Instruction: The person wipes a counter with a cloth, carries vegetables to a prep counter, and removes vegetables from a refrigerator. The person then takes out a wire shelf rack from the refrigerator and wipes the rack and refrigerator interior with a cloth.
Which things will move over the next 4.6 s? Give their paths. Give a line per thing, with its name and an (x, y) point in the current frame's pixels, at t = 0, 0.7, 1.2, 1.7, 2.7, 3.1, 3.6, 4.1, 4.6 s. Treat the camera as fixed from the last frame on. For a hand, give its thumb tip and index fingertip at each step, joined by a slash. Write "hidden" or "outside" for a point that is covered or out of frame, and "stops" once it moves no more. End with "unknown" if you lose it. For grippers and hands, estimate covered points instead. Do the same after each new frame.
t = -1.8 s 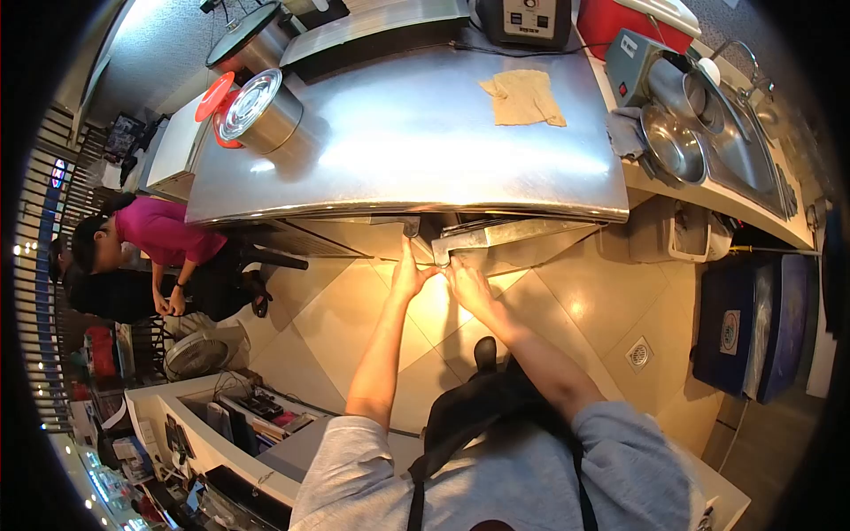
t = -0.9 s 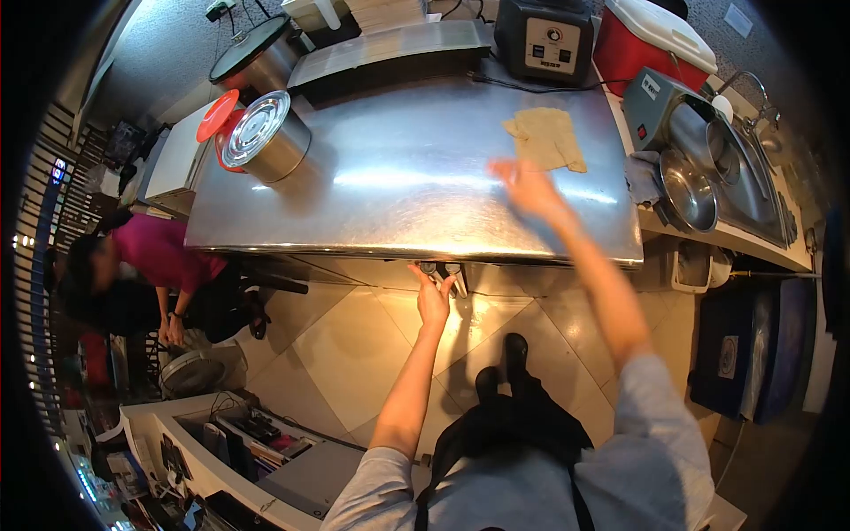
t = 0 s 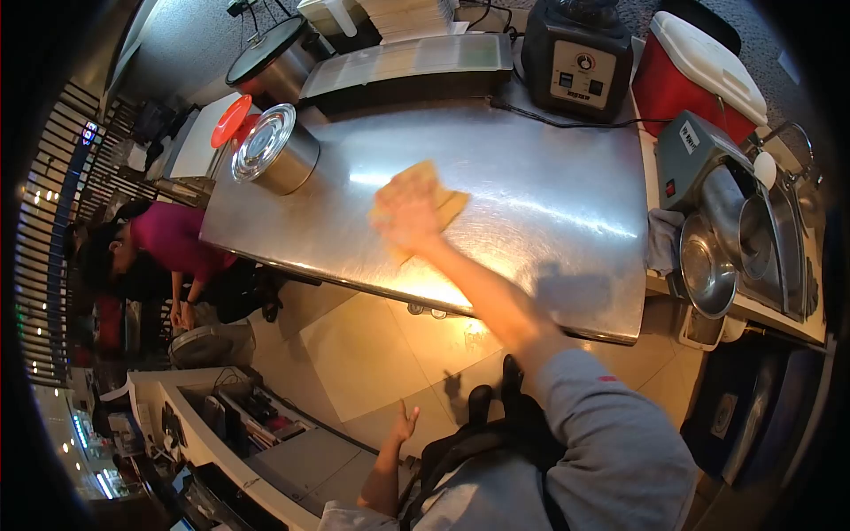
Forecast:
yellow cleaning cloth: (418, 207) (607, 215) (650, 215) hidden hidden hidden hidden hidden hidden
left hand: (420, 409)/(399, 399) (428, 455)/(419, 454) (473, 392)/(471, 379) (664, 437)/(662, 428) outside (719, 524)/(719, 519) unknown
right hand: (376, 220)/(381, 194) (584, 199)/(607, 177) (621, 464)/(620, 461) (663, 523)/(656, 520) outside outside outside unknown

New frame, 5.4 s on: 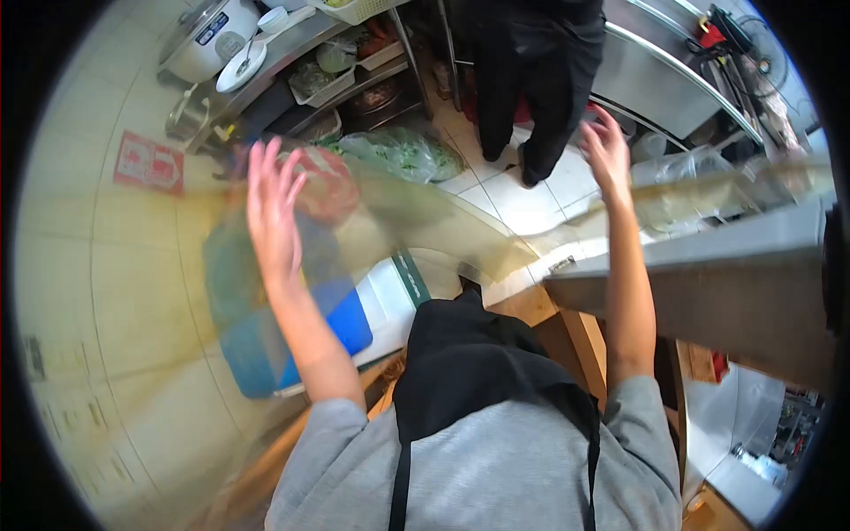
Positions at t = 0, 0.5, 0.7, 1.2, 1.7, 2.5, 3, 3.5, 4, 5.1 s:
translucent plastic strip curtain: (385, 232) (328, 134) (264, 198) hidden hidden hidden hidden hidden hidden hidden
left hand: (258, 179)/(259, 151) (191, 48)/(166, 66) (171, 95)/(157, 105) (230, 61)/(257, 22) (593, 3)/(599, 15) outside outside outside outside outside
right hand: (583, 125)/(595, 109) (642, 57)/(647, 55) (628, 49)/(640, 43) (572, 27)/(574, 22) (622, 167)/(629, 174) (653, 143)/(652, 149) (650, 145)/(647, 151) (614, 65)/(614, 70) (606, 50)/(605, 55) outside

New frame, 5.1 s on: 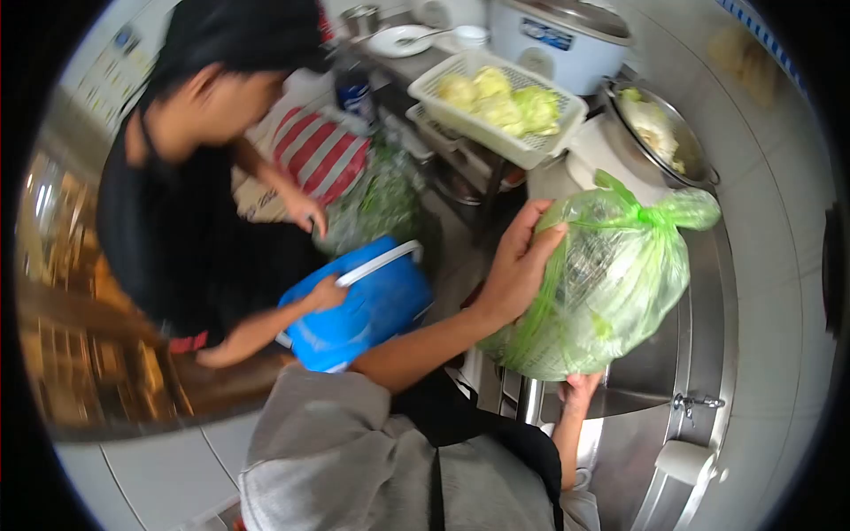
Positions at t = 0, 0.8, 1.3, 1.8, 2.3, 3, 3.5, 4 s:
green plastic bag of vegetables: (604, 281) (136, 390) (112, 359) (102, 347) (79, 285) (68, 220) (55, 253) (50, 268)
translucent plastic strip curtain: (86, 292) (86, 292) (86, 292) (86, 292) (86, 292) (60, 275) (74, 235) (88, 236)
left hand: (564, 234)/(563, 206) (137, 426)/(141, 392) (117, 384)/(124, 355) (106, 380)/(109, 350) (80, 304)/(81, 295) (78, 226)/(60, 250) (59, 265)/(51, 275) (59, 277)/(46, 292)
right hand: (571, 375)/(604, 332) (200, 385)/(194, 361) (309, 279)/(311, 269) (227, 248)/(226, 213) (442, 207)/(492, 208) (279, 166)/(295, 143) (130, 248)/(134, 225) (98, 243)/(97, 224)

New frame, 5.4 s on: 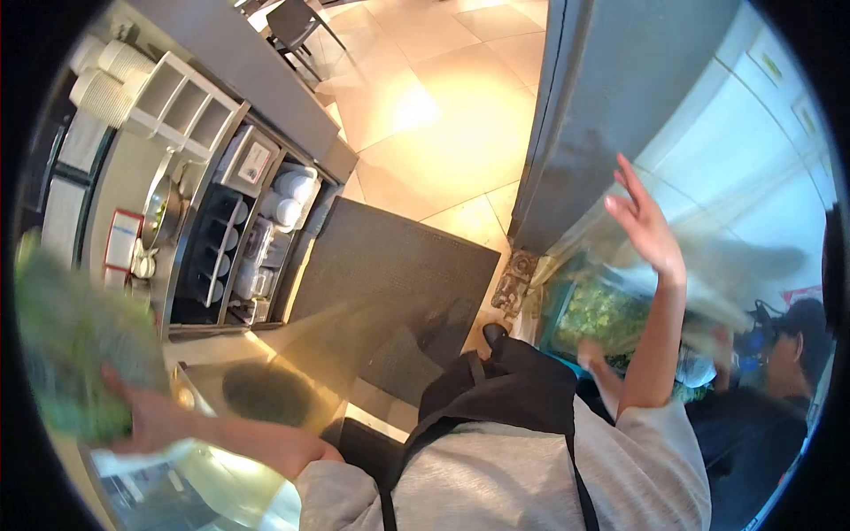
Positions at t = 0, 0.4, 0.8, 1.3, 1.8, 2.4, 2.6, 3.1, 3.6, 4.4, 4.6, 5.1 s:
green plastic bag of vegetables: (86, 352) (148, 208) outside outside outside outside hidden hidden hidden hidden hidden hidden
translucent plastic strip curtain: (584, 285) (585, 78) (585, 78) (585, 78) (585, 78) (585, 78) (585, 78) (638, 472) outside outside outside outside
left hand: (103, 359)/(86, 420) (144, 264)/(144, 299) (349, 8)/(344, 10) (453, 16)/(443, 14) (444, 72)/(445, 63) (469, 95)/(467, 102) (448, 141)/(445, 148) (606, 452)/(643, 445) (789, 257)/(803, 274) outside outside outside
right hand: (612, 200)/(624, 159) (376, 96)/(376, 78) outside outside outside/(657, 6) (466, 139)/(467, 144) (477, 227)/(480, 232) (595, 444)/(624, 452) unknown

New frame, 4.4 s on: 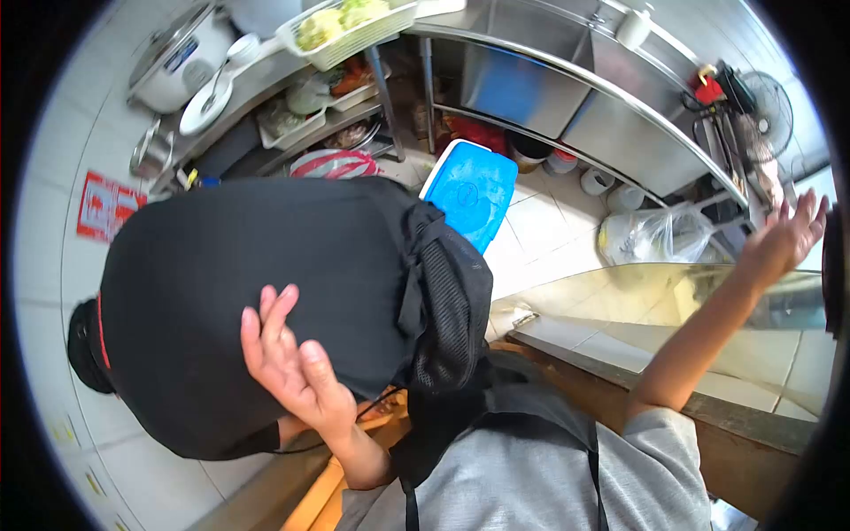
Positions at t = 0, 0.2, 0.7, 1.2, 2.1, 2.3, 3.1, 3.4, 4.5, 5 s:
steel colander with napa cabbage: hidden outside outside outside outside outside (526, 61) (517, 83) (527, 41) (527, 41)
white lidded plastic container: (441, 7) (441, 7) (441, 7) (441, 7) (441, 7) (441, 7) (441, 7) (441, 7) outside outside
translucent plastic strip curtain: (637, 299) (670, 230) outside stops
left hand: (304, 346)/(246, 314) (290, 303)/(231, 276) (345, 111)/(297, 102) (528, 20)/(510, 12) (488, 12)/(477, 9) outside (504, 63)/(498, 67) (496, 84)/(474, 84) (524, 71)/(516, 73) (544, 57)/(535, 56)
right hand: (805, 192)/(814, 191) (771, 144)/(785, 150) (725, 146)/(732, 152) (561, 15)/(557, 21) outside outside (565, 55)/(567, 56) (556, 83)/(560, 88) outside (504, 5)/(498, 15)

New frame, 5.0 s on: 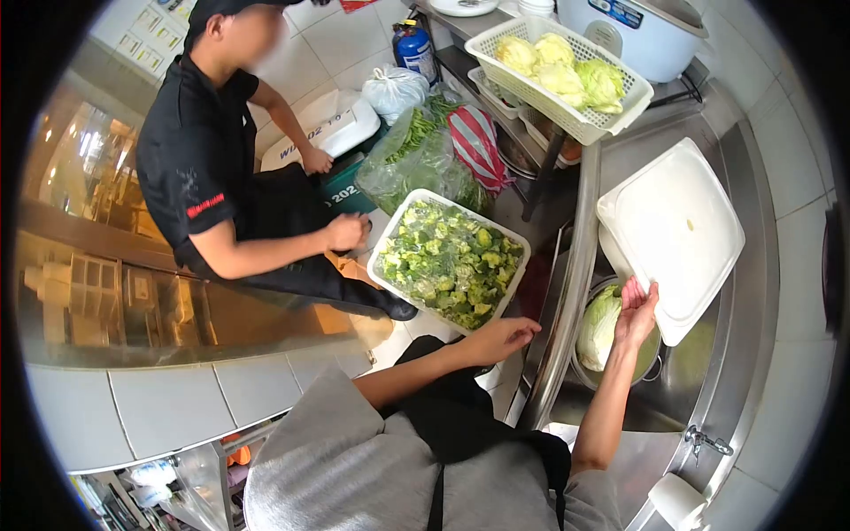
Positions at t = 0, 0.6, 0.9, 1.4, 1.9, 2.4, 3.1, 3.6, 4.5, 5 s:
white lidded plastic container: (672, 236) (668, 215) (677, 215) (345, 141) stops
white plastic basket of lettuce: (559, 74) (559, 74) (559, 74) (559, 74) (559, 74) (559, 74) (534, 61) (573, 74) (653, 183) (653, 183)
left hand: (529, 339)/(538, 328) (464, 308)/(471, 298) (486, 327)/(494, 315) (475, 331)/(484, 319) (479, 341)/(485, 327) (456, 366)/(460, 349) (443, 342)/(445, 322) (426, 287)/(428, 272) (615, 402)/(624, 396) (605, 205)/(597, 190)
right hand: (657, 286)/(642, 280) (645, 256)/(625, 249) (646, 260)/(624, 251) (677, 345)/(662, 329) (693, 339)/(693, 330) (683, 322)/(684, 311) (530, 89)/(519, 97) (632, 110)/(629, 123) outside outside

